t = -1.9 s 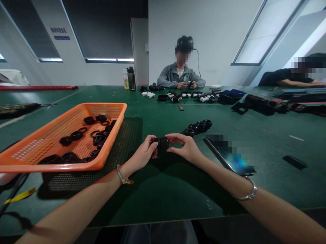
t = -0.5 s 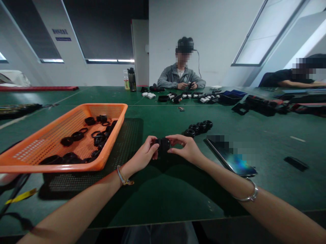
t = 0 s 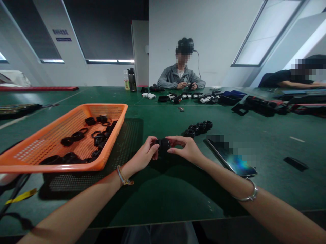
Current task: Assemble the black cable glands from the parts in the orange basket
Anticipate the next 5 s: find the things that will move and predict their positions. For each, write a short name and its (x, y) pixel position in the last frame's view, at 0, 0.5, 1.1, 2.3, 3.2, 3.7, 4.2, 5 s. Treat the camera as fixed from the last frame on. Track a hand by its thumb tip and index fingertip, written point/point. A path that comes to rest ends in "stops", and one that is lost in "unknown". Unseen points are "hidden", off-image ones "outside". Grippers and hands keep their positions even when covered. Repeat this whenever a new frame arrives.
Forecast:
left hand: (158, 144)/(158, 143) (158, 144)/(158, 143) (158, 144)/(158, 143) (158, 144)/(158, 143) (158, 143)/(158, 143) (161, 146)/(162, 149) (162, 150)/(163, 147) (162, 154)/(162, 145)
right hand: (167, 152)/(163, 139) (167, 152)/(164, 138) (167, 151)/(165, 140) (167, 152)/(163, 139) (165, 151)/(162, 143) (165, 153)/(160, 141) (165, 153)/(161, 146) (164, 150)/(163, 152)

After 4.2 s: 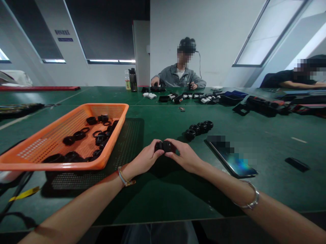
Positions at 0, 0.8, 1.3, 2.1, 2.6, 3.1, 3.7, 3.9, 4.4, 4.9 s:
left hand: (163, 149)/(164, 147) (163, 154)/(163, 145) (163, 144)/(162, 148) (163, 153)/(163, 144) (164, 154)/(164, 144) (163, 144)/(163, 147) (164, 149)/(164, 144) (164, 152)/(164, 142) (164, 155)/(165, 142) (156, 137)/(162, 145)

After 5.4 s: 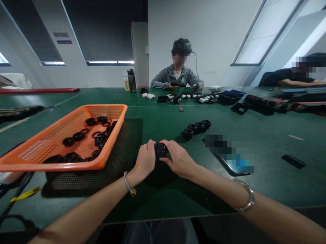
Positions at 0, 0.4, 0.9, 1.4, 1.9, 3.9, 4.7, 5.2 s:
black cable gland: (160, 150) (161, 148) (162, 147) (162, 146) (176, 134) hidden hidden hidden
left hand: (152, 142)/(158, 147) (152, 139)/(160, 147) (154, 140)/(159, 147) (155, 139)/(159, 146) (160, 143)/(158, 138) (99, 132)/(101, 136) (84, 147)/(81, 148) (105, 132)/(100, 130)
right hand: (159, 156)/(158, 145) (160, 154)/(159, 144) (162, 150)/(159, 146) (161, 147)/(159, 149) (173, 136)/(173, 129) (186, 127)/(184, 121) (184, 129)/(182, 125) (184, 129)/(181, 126)

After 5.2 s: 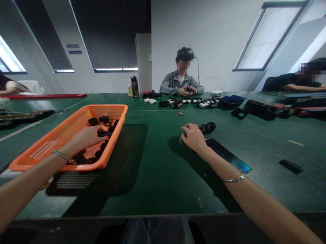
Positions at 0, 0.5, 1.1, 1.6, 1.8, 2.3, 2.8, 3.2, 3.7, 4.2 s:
black threaded gland body: (101, 133) (98, 133) (96, 131) (97, 123) (111, 117) (157, 147) (153, 149) (154, 147) (156, 150) (156, 147)
black gland cap nut: hidden hidden hidden hidden hidden (162, 145) (165, 144) (173, 146) (163, 148) (163, 147)
left hand: (109, 135)/(104, 132) (104, 134)/(97, 134) (103, 132)/(97, 133) (106, 124)/(98, 126) (120, 120)/(113, 115) (161, 151)/(162, 141) (154, 153)/(159, 145) (154, 153)/(155, 145) (159, 154)/(159, 147) (157, 150)/(160, 143)
right hand: (182, 132)/(180, 129) (182, 133)/(180, 129) (183, 133)/(180, 129) (183, 133)/(180, 129) (178, 134)/(175, 131) (161, 151)/(158, 144) (163, 149)/(165, 144) (169, 151)/(171, 145) (166, 155)/(161, 141) (165, 155)/(159, 142)

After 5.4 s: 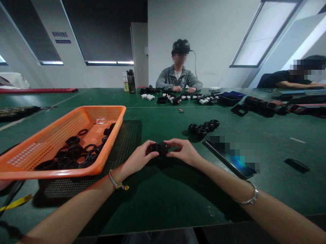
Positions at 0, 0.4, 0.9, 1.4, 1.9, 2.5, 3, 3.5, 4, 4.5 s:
left hand: (158, 153)/(158, 147) (158, 154)/(157, 147) (158, 153)/(158, 146) (158, 154)/(158, 146) (158, 153)/(158, 146) (158, 153)/(158, 146) (158, 153)/(158, 146) (158, 152)/(151, 148) (156, 149)/(157, 154) (154, 146)/(156, 154)

